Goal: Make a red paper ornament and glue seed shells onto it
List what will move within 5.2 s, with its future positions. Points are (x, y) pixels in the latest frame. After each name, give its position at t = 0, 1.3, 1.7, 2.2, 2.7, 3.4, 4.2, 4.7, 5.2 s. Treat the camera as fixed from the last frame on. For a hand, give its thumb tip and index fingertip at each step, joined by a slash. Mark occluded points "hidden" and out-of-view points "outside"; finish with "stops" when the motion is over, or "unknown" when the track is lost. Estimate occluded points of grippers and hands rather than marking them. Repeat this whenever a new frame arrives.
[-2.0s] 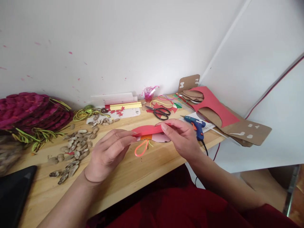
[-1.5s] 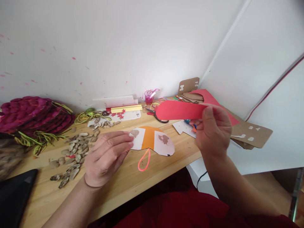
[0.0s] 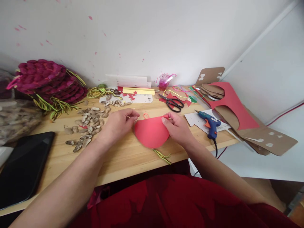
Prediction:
left hand: (136, 118)/(138, 117) (137, 125)/(139, 118) (138, 124)/(145, 119) (149, 135)/(150, 129) (148, 138)/(150, 129) (147, 136)/(150, 129) (145, 142)/(150, 130) stops
right hand: (162, 119)/(163, 121) (159, 120)/(160, 121) (159, 119)/(160, 122) (164, 120)/(164, 118) (165, 126)/(165, 119) (162, 121)/(163, 121) (161, 119)/(162, 120) stops

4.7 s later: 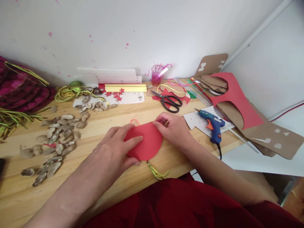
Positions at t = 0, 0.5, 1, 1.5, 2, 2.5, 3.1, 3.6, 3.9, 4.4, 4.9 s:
red paper cutout: (145, 141) (144, 140) (144, 140) (146, 140) (144, 142) (139, 142) (139, 143) (139, 143) (139, 143) (139, 143) (142, 145)
left hand: (137, 156)/(142, 139) (136, 155)/(141, 139) (136, 156)/(141, 140) (134, 146)/(141, 141) (135, 147)/(140, 141) (115, 128)/(121, 131) (120, 132)/(122, 133) (128, 140)/(123, 132) (127, 138)/(118, 135) (127, 137)/(119, 133) (139, 137)/(133, 127)
right hand: (155, 123)/(156, 125) (155, 123)/(155, 124) (154, 122)/(155, 124) (154, 122)/(156, 124) (151, 127)/(152, 127) (143, 141)/(145, 136) (142, 141)/(138, 134) (142, 140)/(139, 132) (142, 139)/(139, 132) (143, 140)/(139, 130) (142, 140)/(140, 128)

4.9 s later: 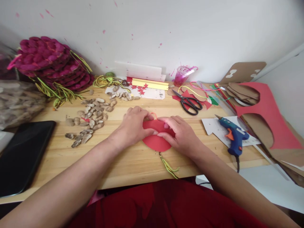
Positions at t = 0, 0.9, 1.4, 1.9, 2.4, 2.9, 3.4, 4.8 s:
left hand: (155, 130)/(151, 120) (144, 120)/(143, 123) (143, 118)/(142, 122) (143, 118)/(142, 122) (141, 121)/(143, 123) (141, 123)/(142, 123) (154, 136)/(155, 139) (146, 145)/(150, 142)

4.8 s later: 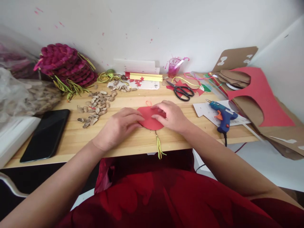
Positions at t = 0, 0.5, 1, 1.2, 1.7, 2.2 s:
left hand: (140, 123)/(144, 121) (143, 125)/(146, 127) (137, 127)/(145, 130) (140, 124)/(144, 127) (138, 113)/(140, 115) (147, 110)/(149, 113)

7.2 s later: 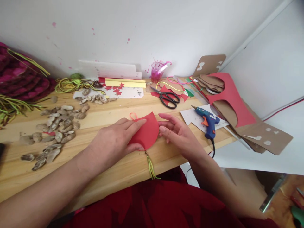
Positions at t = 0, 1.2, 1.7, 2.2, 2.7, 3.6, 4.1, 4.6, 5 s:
red paper cutout: (146, 132) (137, 135) (137, 134) (135, 134) (135, 134) (135, 133) (135, 133) (136, 133) (137, 134)
blue hot glue gun: (209, 120) (210, 124) (258, 121) (169, 124) (163, 120) (165, 121) (168, 127) (171, 136) (173, 142)
left hand: (143, 144)/(144, 122) (135, 137)/(137, 130) (134, 136)/(136, 131) (135, 135)/(137, 131) (133, 135)/(136, 130) (135, 135)/(136, 131) (135, 136)/(137, 129) (135, 136)/(138, 126) (134, 136)/(139, 125)
right hand: (159, 126)/(158, 116) (210, 132)/(213, 130) (222, 133)/(222, 120) (162, 128)/(162, 134) (155, 125)/(165, 135) (157, 126)/(167, 136) (161, 133)/(174, 144) (165, 142)/(175, 151) (167, 147)/(179, 157)

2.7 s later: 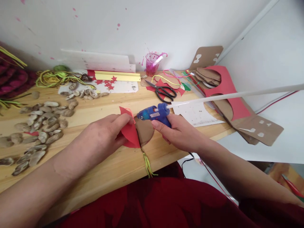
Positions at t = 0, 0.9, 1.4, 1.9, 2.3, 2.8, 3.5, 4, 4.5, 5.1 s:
red paper cutout: (129, 130) (129, 129) (129, 129) (131, 130) (132, 131) (133, 131) (142, 128) (141, 131) (141, 132) (133, 131)
blue hot glue gun: (158, 115) (160, 116) (164, 122) (167, 131) (169, 138) (172, 147) (189, 141) (168, 110) (162, 108) (161, 107)
left hand: (127, 131)/(130, 127) (129, 132)/(130, 127) (130, 133)/(132, 125) (129, 133)/(133, 122) (129, 133)/(133, 121) (130, 134)/(135, 119) (132, 135)/(138, 124) (127, 136)/(138, 124) (132, 137)/(140, 123) (133, 159)/(144, 138)
right hand: (150, 121)/(161, 131) (152, 122)/(164, 131) (157, 129)/(171, 140) (161, 138)/(171, 147) (163, 143)/(176, 152) (166, 154)/(182, 164) (187, 144)/(185, 160) (172, 103)/(157, 115) (164, 103)/(154, 112) (164, 102)/(153, 110)

